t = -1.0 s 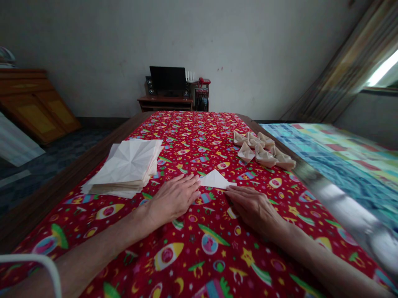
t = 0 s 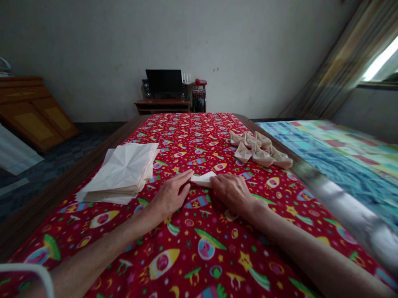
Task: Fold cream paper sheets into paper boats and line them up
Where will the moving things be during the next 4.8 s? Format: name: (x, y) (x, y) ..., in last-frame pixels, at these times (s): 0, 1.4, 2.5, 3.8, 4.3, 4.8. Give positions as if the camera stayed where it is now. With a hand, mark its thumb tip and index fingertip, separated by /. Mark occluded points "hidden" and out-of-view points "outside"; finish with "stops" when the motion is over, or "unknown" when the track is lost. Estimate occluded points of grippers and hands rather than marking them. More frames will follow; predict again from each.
cream paper being folded into a boat: (204, 179) (209, 173) (214, 186) stops
left hand: (189, 184)/(195, 172) (212, 177)/(213, 175) (204, 182)/(214, 178) (206, 185)/(214, 183) (209, 190)/(213, 188) (213, 193)/(217, 190)
right hand: (215, 185)/(215, 187) (219, 176)/(219, 180) (226, 184)/(221, 184) (224, 196)/(219, 195) (224, 195)/(220, 199) (224, 192)/(218, 187)

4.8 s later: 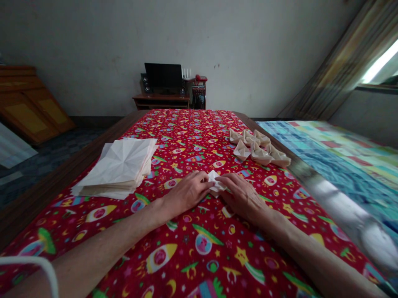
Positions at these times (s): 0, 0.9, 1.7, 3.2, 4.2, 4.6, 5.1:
left hand: (212, 190)/(215, 187) (204, 181)/(204, 184) (204, 179)/(198, 182) (213, 197)/(218, 183) (204, 177)/(199, 182) (211, 167)/(207, 178) (209, 173)/(208, 159)
right hand: (222, 189)/(216, 184) (219, 179)/(219, 185) (219, 178)/(226, 184) (223, 190)/(214, 183) (225, 187)/(220, 190) (211, 177)/(217, 183) (220, 168)/(220, 175)

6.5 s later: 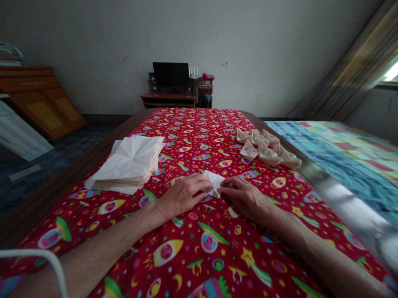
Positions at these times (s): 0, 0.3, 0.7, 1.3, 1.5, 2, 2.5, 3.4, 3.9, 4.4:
cream paper being folded into a boat: (214, 183) (215, 183) (215, 184) (215, 182) (215, 181) (210, 182) (208, 179) (206, 179) (209, 177) (209, 180)
left hand: (207, 195)/(213, 190) (212, 189)/(213, 188) (210, 186)/(211, 187) (213, 190)/(216, 190) (210, 193)/(218, 191) (205, 194)/(207, 196) (203, 185)/(200, 187) (204, 183)/(196, 187) (206, 183)/(211, 174) (203, 178)/(200, 176)
right hand: (229, 199)/(215, 193) (229, 197)/(216, 194) (228, 199)/(212, 193) (225, 203)/(214, 199) (224, 203)/(212, 200) (220, 199)/(212, 195) (217, 179)/(216, 182) (214, 176)/(218, 178) (213, 176)/(218, 176) (218, 178)/(223, 179)

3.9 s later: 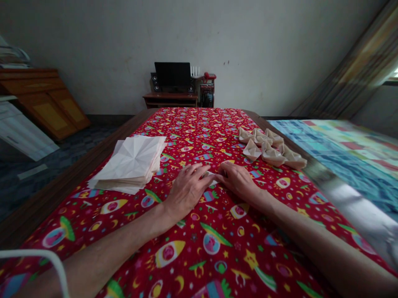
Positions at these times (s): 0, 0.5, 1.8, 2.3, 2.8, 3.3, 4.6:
cream paper being folded into a boat: (211, 177) (212, 180) (213, 181) (209, 177) (208, 173) (216, 182) (216, 186)
left hand: (209, 183)/(214, 175) (205, 178)/(202, 176) (202, 193)/(205, 184) (195, 182)/(205, 176) (211, 179)/(211, 170) (208, 181)/(217, 170) (211, 183)/(208, 187)
right hand: (215, 176)/(220, 176) (221, 178)/(226, 180) (231, 200)/(221, 195) (217, 183)/(220, 184) (216, 182)/(217, 186) (222, 179)/(222, 182) (225, 184)/(223, 186)

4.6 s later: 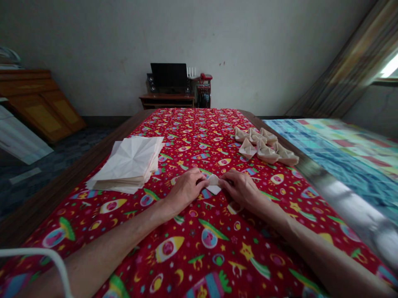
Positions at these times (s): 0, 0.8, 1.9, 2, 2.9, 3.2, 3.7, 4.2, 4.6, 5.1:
cream paper being folded into a boat: (213, 184) (213, 184) (210, 174) (212, 175) (212, 181) (213, 182) stops
right hand: (222, 181)/(220, 184) (215, 180)/(224, 184) (214, 184)/(217, 188) (214, 186)/(214, 188) (219, 186)/(217, 188) (221, 186)/(223, 191) (227, 187)/(225, 190) (223, 183)/(223, 186) stops

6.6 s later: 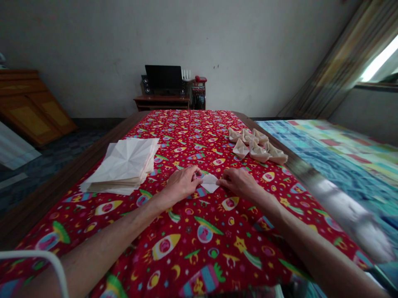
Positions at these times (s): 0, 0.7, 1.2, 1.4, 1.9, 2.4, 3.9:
cream paper being folded into a boat: (210, 183) (211, 183) (213, 182) (212, 179) (209, 172) (209, 173) (212, 181)
left hand: (201, 179)/(200, 177) (207, 175)/(206, 178) (214, 178)/(214, 177) (208, 172)/(209, 173) (193, 168)/(192, 171) (204, 177)/(202, 168) (207, 200)/(216, 186)
right hand: (220, 181)/(225, 183) (217, 183)/(221, 183) (219, 177)/(218, 183) (219, 175)/(218, 180) (227, 171)/(227, 174) (226, 173)/(226, 176) (219, 196)/(212, 193)

